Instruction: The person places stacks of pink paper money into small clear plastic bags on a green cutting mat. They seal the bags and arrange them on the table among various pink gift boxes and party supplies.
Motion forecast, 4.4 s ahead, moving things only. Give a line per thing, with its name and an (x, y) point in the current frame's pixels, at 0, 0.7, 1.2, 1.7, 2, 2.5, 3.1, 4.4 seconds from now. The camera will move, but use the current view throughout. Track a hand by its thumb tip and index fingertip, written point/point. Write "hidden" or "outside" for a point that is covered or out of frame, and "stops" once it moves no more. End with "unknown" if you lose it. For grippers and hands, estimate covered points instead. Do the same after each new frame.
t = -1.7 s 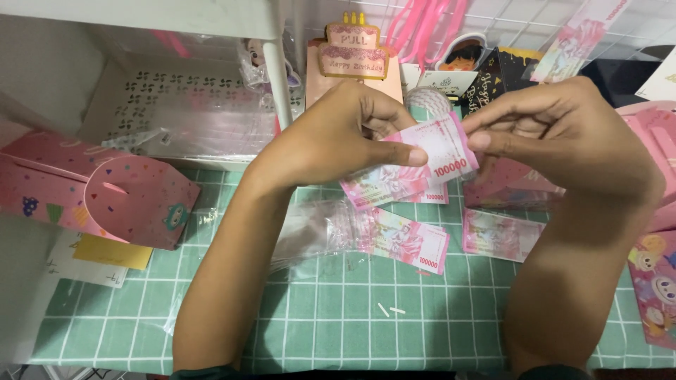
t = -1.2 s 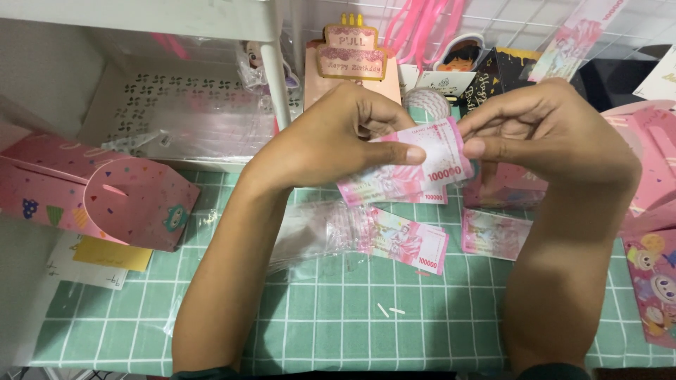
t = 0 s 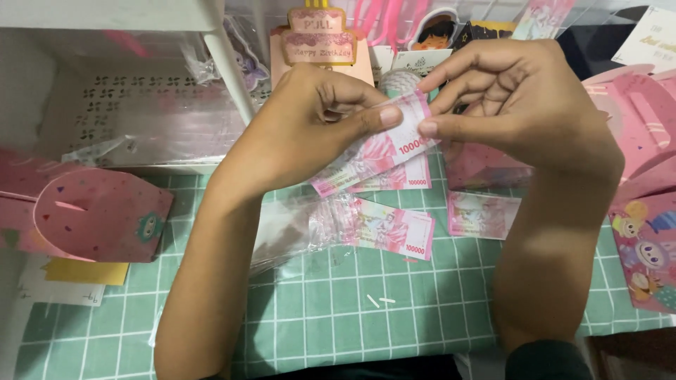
pink banknote in clear sleeve: (375, 146) (378, 136) (380, 138) (373, 144) (368, 146) (365, 146) (367, 149) (370, 162)
left hand: (405, 112)/(384, 150) (385, 157)/(373, 144) (390, 160)/(386, 143) (393, 156)/(370, 149) (396, 158)/(361, 147) (392, 157)/(388, 109) (382, 156)/(393, 112) (380, 159)/(386, 144)
right hand: (418, 132)/(420, 93) (425, 120)/(434, 87) (419, 124)/(428, 87) (408, 139)/(418, 101) (399, 143)/(410, 100) (396, 139)/(390, 90) (406, 141)/(408, 110) (428, 155)/(421, 144)

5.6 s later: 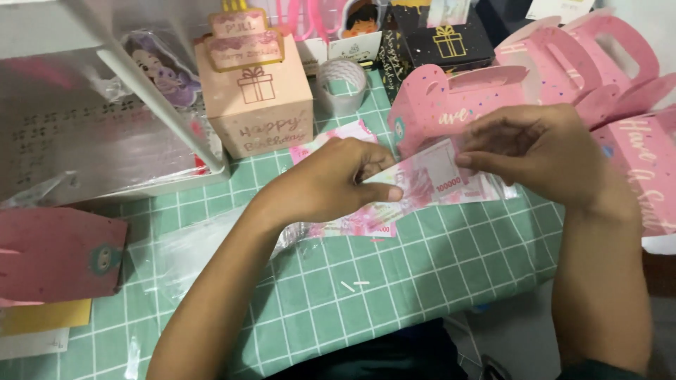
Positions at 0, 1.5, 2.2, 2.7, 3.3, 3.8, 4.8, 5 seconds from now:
pink banknote in clear sleeve: (417, 182) (456, 184) (370, 213) stops
pink 100000 banknote: (357, 222) (357, 222) (357, 212) (360, 202) (358, 197) (377, 153) (312, 168) (303, 167)
left hand: (399, 194)/(383, 193) (380, 182)/(390, 197) (286, 175)/(288, 168) (285, 166)/(287, 164) (265, 166)/(274, 164) (271, 170)/(273, 161) (260, 211)/(246, 194) (260, 203)/(250, 199)
right hand: (463, 169)/(463, 144) (488, 182)/(506, 163) (368, 240)/(365, 195) (359, 219)/(363, 197) (374, 184)/(374, 177) (370, 161)/(362, 138) (291, 188)/(289, 191) (272, 200)/(275, 196)

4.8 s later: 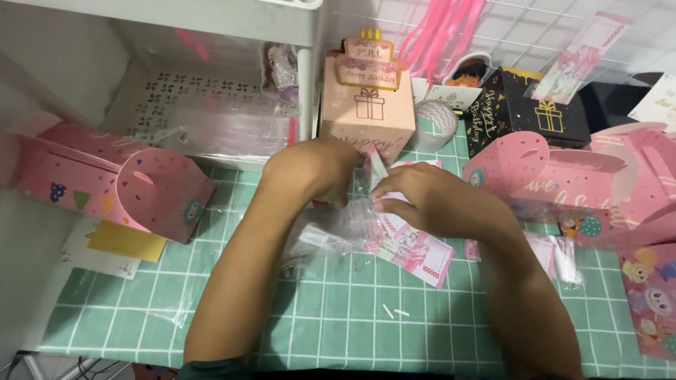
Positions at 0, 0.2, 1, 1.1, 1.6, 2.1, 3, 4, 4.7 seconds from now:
pink 100000 banknote: (387, 190) (380, 187) (399, 194) (400, 194) (445, 187) (445, 183) (403, 195) (491, 156) (507, 165)
clear plastic sleeve: (336, 224) (335, 224) (360, 223) (362, 223) (356, 221) (415, 213) (354, 213) (384, 180) (390, 179)
left hand: (342, 215)/(331, 195) (347, 207)/(338, 201) (338, 208)/(342, 199) (338, 210)/(344, 208) (324, 199)/(335, 197) (398, 233)/(393, 220) (339, 204)/(339, 201) (410, 165)/(410, 177) (423, 171)/(418, 176)
right hand: (380, 203)/(373, 205) (364, 209)/(362, 206) (400, 214)/(395, 222) (401, 216)/(396, 223) (455, 215)/(453, 225) (441, 208)/(450, 218) (399, 206)/(408, 213) (488, 156)/(490, 128) (511, 154)/(518, 149)

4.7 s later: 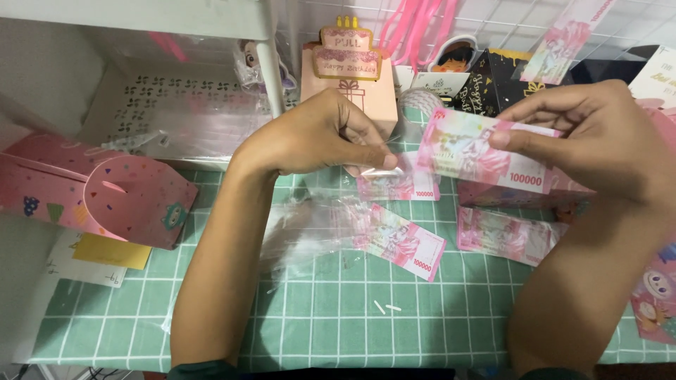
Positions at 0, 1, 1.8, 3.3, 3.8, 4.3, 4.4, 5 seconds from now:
pink 100000 banknote: (488, 152) (438, 186) (411, 177) (361, 190) (359, 188) (358, 179) (361, 178) (369, 178)
clear plastic sleeve: (364, 174) (358, 189) (341, 186) (361, 190) (361, 188) (360, 179) (363, 178) (372, 177)
left hand: (397, 164)/(394, 169) (393, 184)/(376, 191) (389, 189)/(373, 184) (395, 203)/(401, 192) (396, 201)/(402, 190) (404, 180)/(381, 165) (395, 176)/(376, 172) (381, 175)/(390, 144)
right hand: (493, 140)/(500, 134) (438, 173)/(438, 172) (440, 172)/(444, 160) (419, 197)/(409, 178) (412, 193)/(413, 179) (412, 170)/(404, 143) (415, 172)/(407, 148) (414, 165)/(421, 176)

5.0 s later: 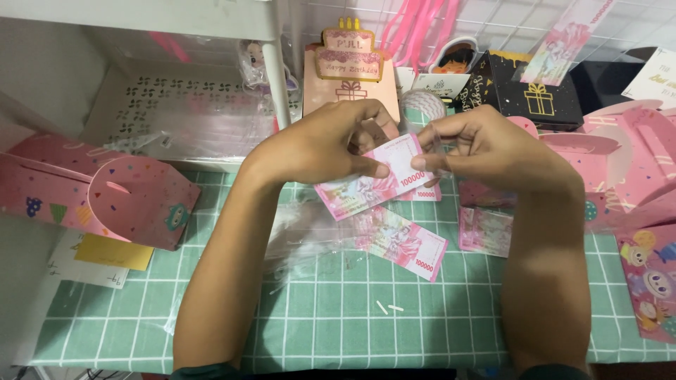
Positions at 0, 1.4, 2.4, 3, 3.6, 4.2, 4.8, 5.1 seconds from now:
pink 100000 banknote: (373, 178) (371, 183) (390, 209) (532, 238) (522, 248) (495, 253) stops
clear plastic sleeve: (376, 177) (382, 182) (400, 209) (543, 242) (530, 249) (508, 259) stops
pink 100000 banknote: (402, 243) (402, 243) (402, 243) (402, 243) (402, 243) (401, 244) (405, 240) (422, 232)
clear plastic sleeve: hidden hidden hidden hidden hidden hidden (347, 211) (357, 200)
left hand: (385, 175)/(393, 144) (392, 175)/(404, 151) (402, 180)/(408, 157) (405, 203)/(413, 208) (348, 187)/(364, 179) (359, 182)/(365, 177) (343, 197)/(348, 191) (351, 192)/(353, 182)
right hand: (418, 166)/(424, 176) (431, 188)/(411, 172) (421, 179)/(407, 125) (554, 236)/(559, 210) (551, 243)/(553, 230) (410, 246)/(420, 229) (428, 229)/(427, 230) (446, 223)/(445, 224)

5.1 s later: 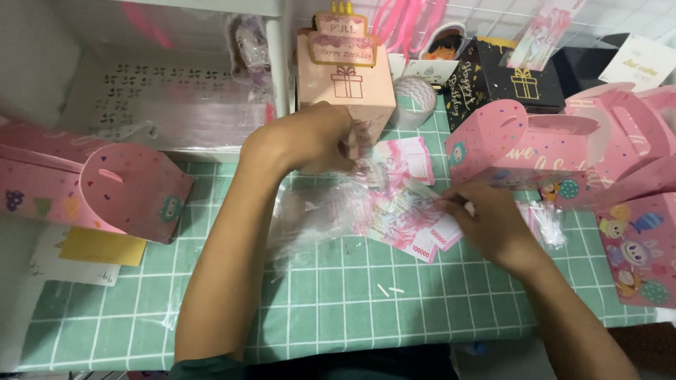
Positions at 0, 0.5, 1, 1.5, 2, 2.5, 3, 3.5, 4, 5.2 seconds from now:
pink 100000 banknote: (419, 211) (457, 142) (440, 140) (438, 134) (426, 153) (422, 166) (414, 175) (403, 157) (390, 153) (377, 159)
clear plastic sleeve: (357, 182) (359, 162) (366, 164) (367, 163) (356, 170) (348, 174) (345, 184) (341, 173) (348, 164) (366, 164)
left hand: (351, 174)/(352, 164) (358, 157)/(359, 164) (346, 154)/(356, 169) (349, 153)/(348, 163) (352, 157)/(364, 162) (357, 167)/(362, 168) (364, 171)/(366, 174) (366, 177)/(361, 165) (374, 166)/(355, 152) (387, 171)/(384, 161)
right hand: (441, 203)/(439, 204) (484, 137)/(482, 130) (449, 124)/(448, 134) (448, 122)/(451, 131) (434, 137)/(436, 146) (426, 154)/(423, 160) (414, 160)/(418, 173) (415, 147)/(405, 144) (424, 151)/(417, 136) (439, 163)/(408, 140)

